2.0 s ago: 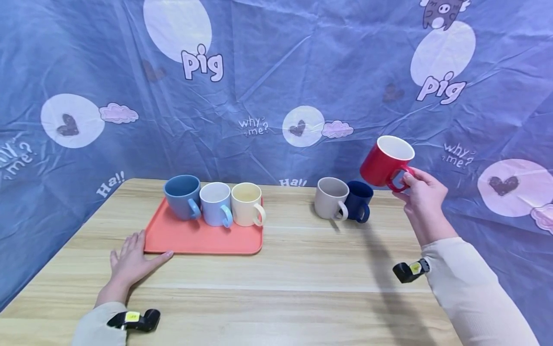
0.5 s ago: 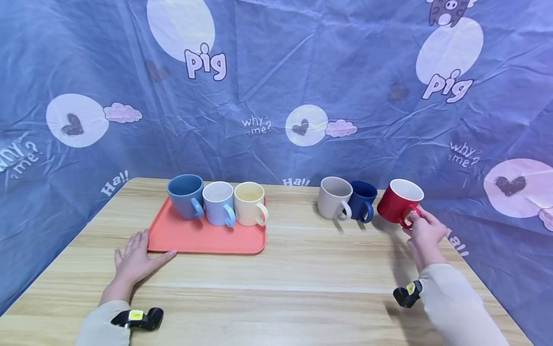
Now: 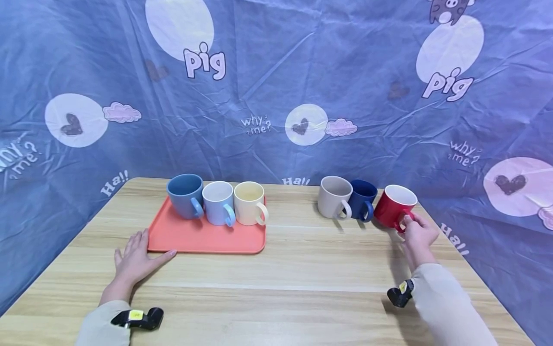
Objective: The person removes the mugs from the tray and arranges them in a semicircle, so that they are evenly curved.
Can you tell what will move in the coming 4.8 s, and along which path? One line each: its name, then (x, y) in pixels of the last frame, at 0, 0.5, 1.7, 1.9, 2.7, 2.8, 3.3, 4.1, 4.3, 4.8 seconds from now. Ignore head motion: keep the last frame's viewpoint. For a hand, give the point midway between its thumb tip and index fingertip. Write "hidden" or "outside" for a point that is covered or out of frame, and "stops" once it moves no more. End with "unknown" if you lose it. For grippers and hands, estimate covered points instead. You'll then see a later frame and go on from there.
right hand: (415, 215) (410, 215) (405, 217) (404, 217) (416, 208) (416, 204) (398, 186) (337, 179) (319, 184) (287, 195)

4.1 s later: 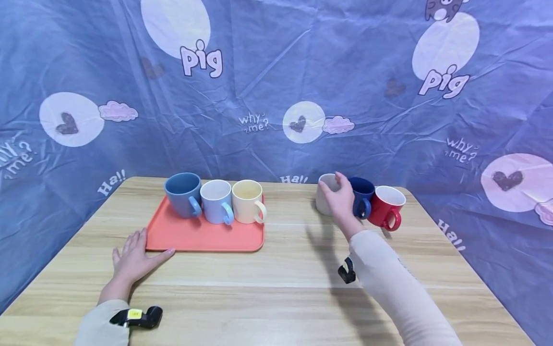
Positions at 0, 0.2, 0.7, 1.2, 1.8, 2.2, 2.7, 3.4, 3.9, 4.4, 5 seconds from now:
cream yellow mug: (247, 201) (247, 201) (247, 201) (247, 201) (247, 200) (247, 201) (247, 201) (253, 201) (271, 197) (287, 198) (305, 202)
right hand: (335, 177) (317, 181) (285, 193) (268, 202) (260, 206) (260, 207) (261, 206) (268, 203) (287, 200) (306, 201) (324, 205)

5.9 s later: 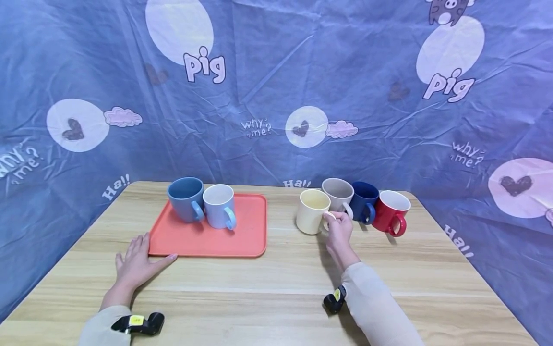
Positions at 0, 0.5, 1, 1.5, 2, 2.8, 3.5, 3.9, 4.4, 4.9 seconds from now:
right hand: (333, 215) (332, 216) (332, 216) (333, 215) (336, 212) (308, 192) (256, 201) (238, 209) (232, 215) (239, 220)

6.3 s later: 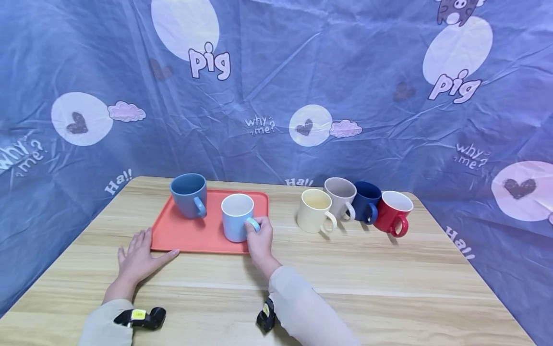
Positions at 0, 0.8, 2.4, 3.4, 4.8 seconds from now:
light blue mug with white interior: (238, 217) (247, 205) (335, 166) (409, 176) (446, 221)
right hand: (252, 224) (262, 212) (354, 172) (433, 185) (468, 231)

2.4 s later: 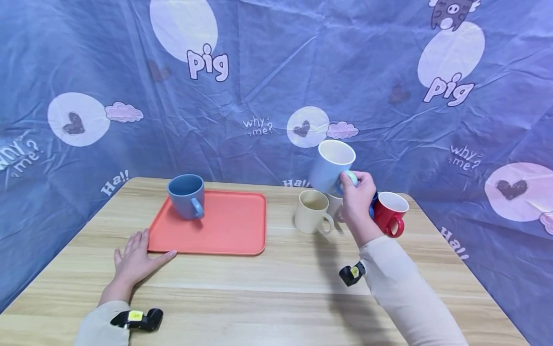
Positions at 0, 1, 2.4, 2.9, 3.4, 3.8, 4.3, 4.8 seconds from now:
light blue mug with white interior: (333, 166) (405, 176) (442, 221) (434, 229) (428, 231) (426, 231) (422, 230) (419, 229)
right hand: (351, 173) (428, 185) (462, 231) (454, 238) (447, 239) (446, 239) (436, 240) (434, 241)

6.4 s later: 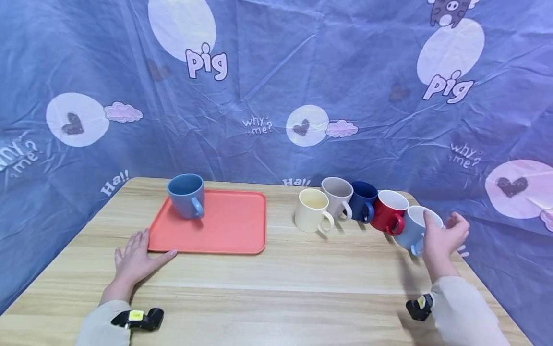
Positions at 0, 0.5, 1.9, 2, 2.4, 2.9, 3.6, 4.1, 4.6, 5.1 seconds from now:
right hand: (449, 212) (412, 178) (286, 168) (281, 170) (257, 178) (228, 193) (200, 202) (197, 207) (196, 205) (204, 209)

